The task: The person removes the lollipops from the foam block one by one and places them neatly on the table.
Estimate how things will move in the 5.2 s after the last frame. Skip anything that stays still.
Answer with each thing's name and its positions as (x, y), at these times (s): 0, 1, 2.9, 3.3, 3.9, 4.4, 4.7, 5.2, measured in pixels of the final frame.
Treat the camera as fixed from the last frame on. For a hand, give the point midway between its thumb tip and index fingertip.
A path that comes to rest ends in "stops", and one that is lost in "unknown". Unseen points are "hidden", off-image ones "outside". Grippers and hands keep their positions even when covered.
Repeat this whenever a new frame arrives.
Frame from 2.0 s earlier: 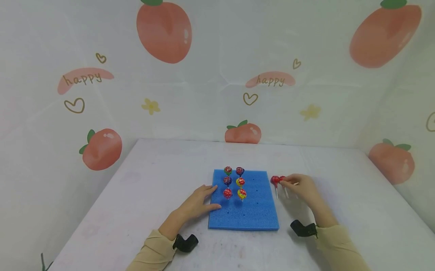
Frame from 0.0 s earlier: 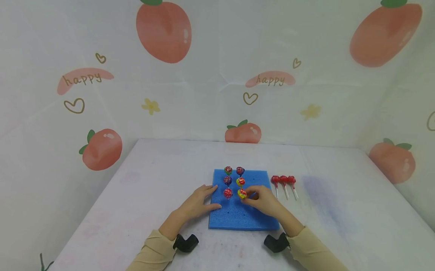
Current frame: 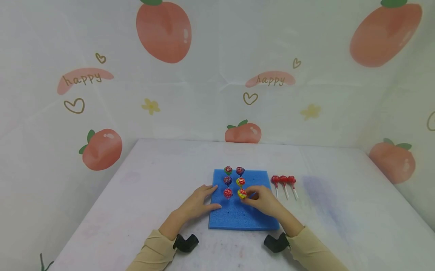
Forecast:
yellow-wrapped lollipop: (242, 194) (244, 189) (259, 180) (264, 178) (270, 175) (275, 174) (276, 173) (280, 172)
right hand: (240, 201) (241, 196) (258, 189) (262, 187) (268, 185) (272, 183) (273, 183) (278, 182)

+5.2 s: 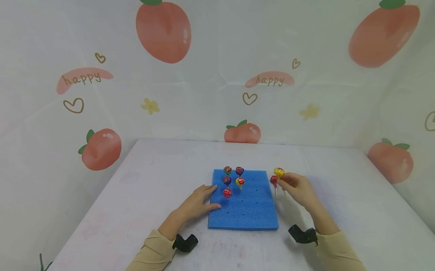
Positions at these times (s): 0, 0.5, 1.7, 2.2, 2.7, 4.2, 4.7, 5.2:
yellow-wrapped lollipop: (279, 172) (283, 171) (294, 170) (298, 171) (301, 172) (301, 177) stops
right hand: (277, 182) (281, 180) (293, 180) (297, 181) (300, 183) (302, 187) stops

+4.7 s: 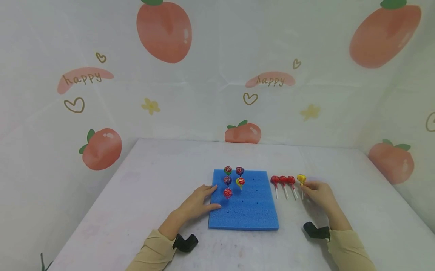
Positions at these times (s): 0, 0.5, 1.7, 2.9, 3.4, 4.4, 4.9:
right hand: (303, 188) (302, 190) (301, 191) (298, 184) (274, 180) (240, 189) (239, 189)

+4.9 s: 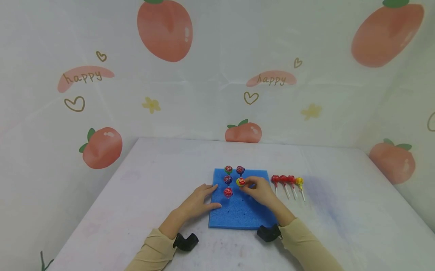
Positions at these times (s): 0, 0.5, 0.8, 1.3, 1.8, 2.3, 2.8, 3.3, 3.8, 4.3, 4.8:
yellow-wrapped lollipop: (241, 182) (240, 178) (243, 177) (247, 177) (253, 174) (259, 173) (264, 172) (269, 171) (275, 170) (281, 170) (290, 170)
right hand: (239, 188) (239, 185) (240, 184) (245, 184) (250, 181) (256, 180) (262, 179) (266, 179) (272, 179) (279, 179) (286, 179)

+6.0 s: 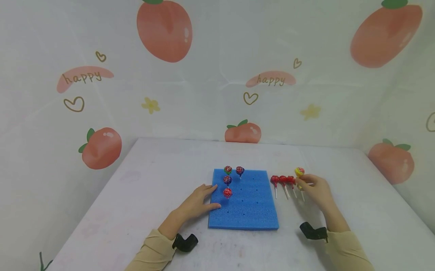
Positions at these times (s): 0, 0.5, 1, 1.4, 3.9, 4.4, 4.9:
yellow-wrapped lollipop: (300, 172) (304, 173) (306, 174) (307, 177) (307, 182) stops
right hand: (297, 181) (303, 182) (306, 183) (308, 185) (310, 191) stops

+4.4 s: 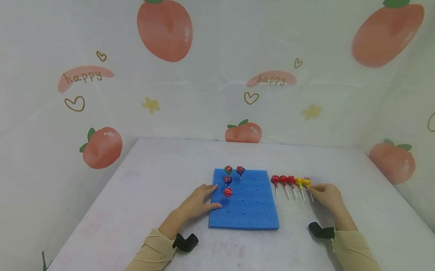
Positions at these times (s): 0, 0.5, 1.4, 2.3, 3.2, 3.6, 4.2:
right hand: (311, 191) (311, 192) (308, 186) (269, 175) (242, 176) stops

